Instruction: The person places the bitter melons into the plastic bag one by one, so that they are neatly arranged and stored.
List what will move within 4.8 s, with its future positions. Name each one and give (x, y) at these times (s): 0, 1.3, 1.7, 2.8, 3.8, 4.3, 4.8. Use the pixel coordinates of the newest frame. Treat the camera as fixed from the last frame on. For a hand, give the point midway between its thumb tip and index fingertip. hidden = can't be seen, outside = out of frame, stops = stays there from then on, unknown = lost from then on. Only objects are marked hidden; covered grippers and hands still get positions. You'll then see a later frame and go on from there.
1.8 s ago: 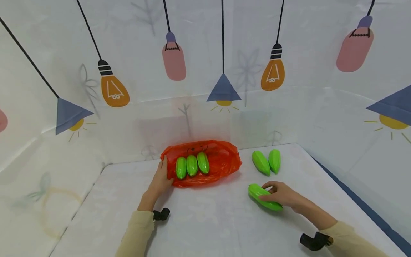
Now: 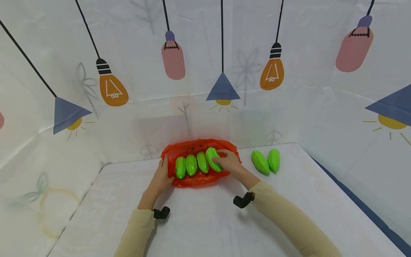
right hand: (215, 156) (215, 156) (215, 157) (214, 159) (209, 142) (236, 124) (259, 132)

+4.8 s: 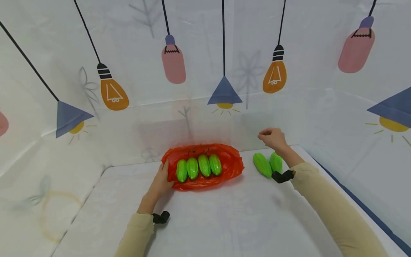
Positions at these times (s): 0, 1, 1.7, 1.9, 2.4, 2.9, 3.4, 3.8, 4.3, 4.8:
green bitter melon: (262, 165) (258, 167) (254, 165) (252, 161) (234, 156) (207, 158) (193, 167) (189, 166) stops
right hand: (261, 136) (257, 163) (253, 160) (252, 156) (233, 151) (205, 153) (191, 162) (187, 160) stops

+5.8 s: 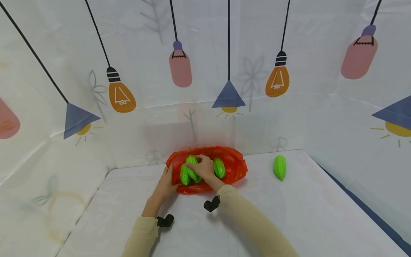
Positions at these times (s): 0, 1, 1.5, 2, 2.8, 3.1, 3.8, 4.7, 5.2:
green bitter melon: (280, 167) (280, 167) (280, 167) (280, 167) (280, 167) (280, 167) (272, 167) (235, 153) (217, 158)
right hand: (190, 162) (196, 153) (220, 137) (255, 136) (280, 155) (283, 161) (276, 162) (234, 148) (214, 154)

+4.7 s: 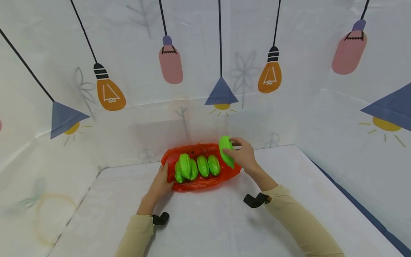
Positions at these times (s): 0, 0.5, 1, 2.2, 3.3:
green bitter melon: (227, 152) (209, 157) (203, 162) (198, 164) (198, 165)
right hand: (227, 145) (207, 151) (201, 157) (195, 158) (194, 159)

